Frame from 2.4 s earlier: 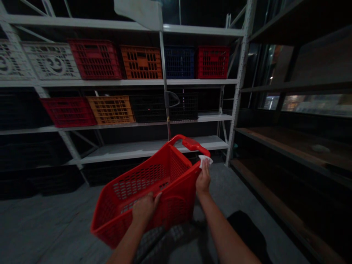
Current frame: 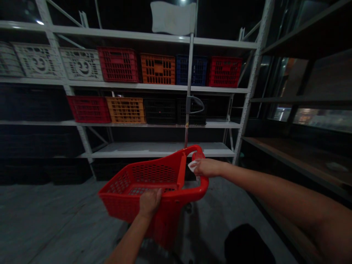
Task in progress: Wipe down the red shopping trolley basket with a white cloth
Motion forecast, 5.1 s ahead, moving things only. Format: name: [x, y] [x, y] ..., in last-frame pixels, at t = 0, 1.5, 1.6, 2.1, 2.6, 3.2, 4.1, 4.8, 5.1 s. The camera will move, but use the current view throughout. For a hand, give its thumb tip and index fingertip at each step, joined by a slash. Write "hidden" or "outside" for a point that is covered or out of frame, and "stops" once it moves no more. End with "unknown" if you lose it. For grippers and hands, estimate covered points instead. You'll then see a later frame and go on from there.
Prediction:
red shopping trolley with flag pole: [155, 188] [159, 186] [159, 186] [161, 183] [163, 181] [161, 181] [159, 181] [159, 184] [160, 185]
white cloth: hidden [197, 158] [196, 158] [200, 163] [192, 179] [193, 147] [171, 183] [196, 161] [191, 177]
left hand: [159, 190]/[158, 197] [190, 194]/[182, 201] [188, 192]/[180, 200] [175, 189]/[171, 198] [174, 187]/[170, 195] [167, 191]/[163, 202] [172, 188]/[163, 193] [159, 191]/[150, 194] [156, 191]/[149, 194]

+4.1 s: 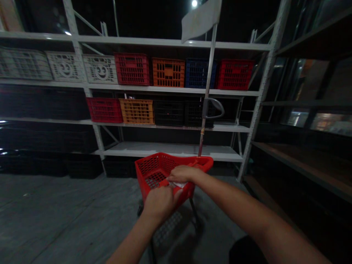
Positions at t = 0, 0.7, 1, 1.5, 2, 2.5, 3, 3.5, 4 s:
white cloth: [178, 184] [204, 163] [198, 179] [195, 176] [195, 171] [195, 166] [197, 169] [202, 166] [197, 171]
left hand: [179, 189]/[170, 194] [166, 191]/[158, 194] [164, 191]/[157, 193] [150, 191]/[150, 187] [159, 179]/[155, 173] [170, 174]/[161, 178] [165, 175]/[158, 178] [162, 175]/[155, 178] [158, 175]/[154, 175]
right hand: [168, 178]/[174, 181] [198, 158]/[198, 162] [189, 168]/[189, 170] [191, 166]/[192, 170] unknown

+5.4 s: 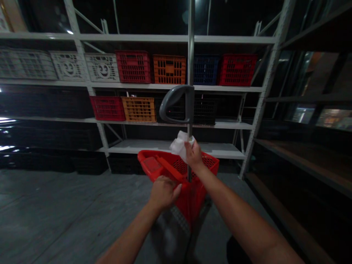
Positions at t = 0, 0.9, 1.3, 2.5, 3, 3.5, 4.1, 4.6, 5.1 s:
red shopping trolley with flag pole: [184, 182] [195, 184] [194, 186] [192, 183] [194, 184] [192, 184] [190, 188] [188, 186] hidden
white cloth: [181, 145] [190, 165] [175, 178] hidden hidden hidden [200, 184] [166, 180] [226, 186]
left hand: [181, 184]/[173, 191] [174, 178]/[166, 185] [167, 177]/[163, 183] [170, 184]/[164, 190] [168, 186]/[163, 193] [163, 179]/[157, 186] [155, 178]/[150, 185] [151, 176]/[147, 183] unknown
right hand: [185, 142]/[183, 141] [192, 163]/[188, 162] [178, 182]/[176, 185] unknown

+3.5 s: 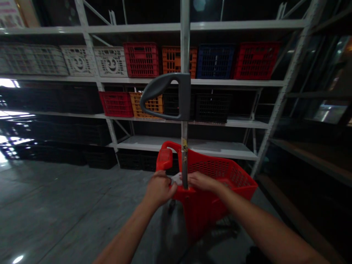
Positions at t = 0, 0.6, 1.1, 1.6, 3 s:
red shopping trolley with flag pole: [207, 189] [204, 193] [201, 191] hidden [199, 187]
white cloth: hidden [213, 188] [178, 183] [242, 191] [213, 185]
left hand: [175, 182]/[169, 189] [166, 181]/[161, 188] [162, 178]/[157, 185] unknown

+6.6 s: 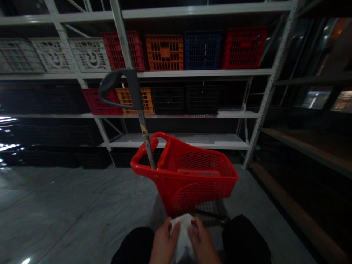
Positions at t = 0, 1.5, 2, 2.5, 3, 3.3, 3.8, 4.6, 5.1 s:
red shopping trolley with flag pole: [188, 176] hidden [186, 175] [185, 173] [183, 172] [177, 170] [175, 167] [173, 168] [172, 169]
white cloth: [183, 233] [169, 167] [212, 175] [164, 168] [224, 177] [209, 180] [207, 182] [209, 181] [202, 191]
right hand: [187, 228]/[186, 219] [168, 177]/[163, 166] [214, 184]/[207, 172] [169, 178]/[165, 166] [228, 186]/[222, 174] [212, 192]/[205, 179] [214, 193]/[206, 181] [214, 192]/[207, 181] [210, 205]/[201, 192]

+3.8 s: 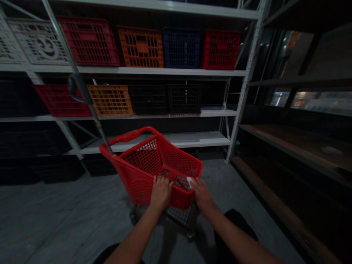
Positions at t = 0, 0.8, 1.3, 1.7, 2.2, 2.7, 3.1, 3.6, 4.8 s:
red shopping trolley with flag pole: [158, 170] [156, 171] [155, 172] [154, 174] [155, 175] [156, 178] [156, 179] stops
white cloth: [191, 181] [193, 180] [186, 191] [197, 169] [181, 194] [192, 181] [187, 186] [179, 173] [171, 205]
left hand: [172, 182]/[170, 182] [170, 185]/[169, 185] [172, 188]/[168, 188] [170, 190]/[166, 189] [157, 193]/[156, 190] [149, 194]/[151, 193] [178, 203]/[173, 208] [171, 209]/[166, 214] [165, 213]/[161, 217]
right hand: [198, 191]/[190, 181] [198, 191]/[190, 181] [194, 204]/[185, 193] [201, 175]/[194, 168] [188, 204]/[179, 194] [201, 189]/[190, 180] [194, 197]/[186, 189] [181, 181]/[177, 174] [174, 220]/[164, 209]

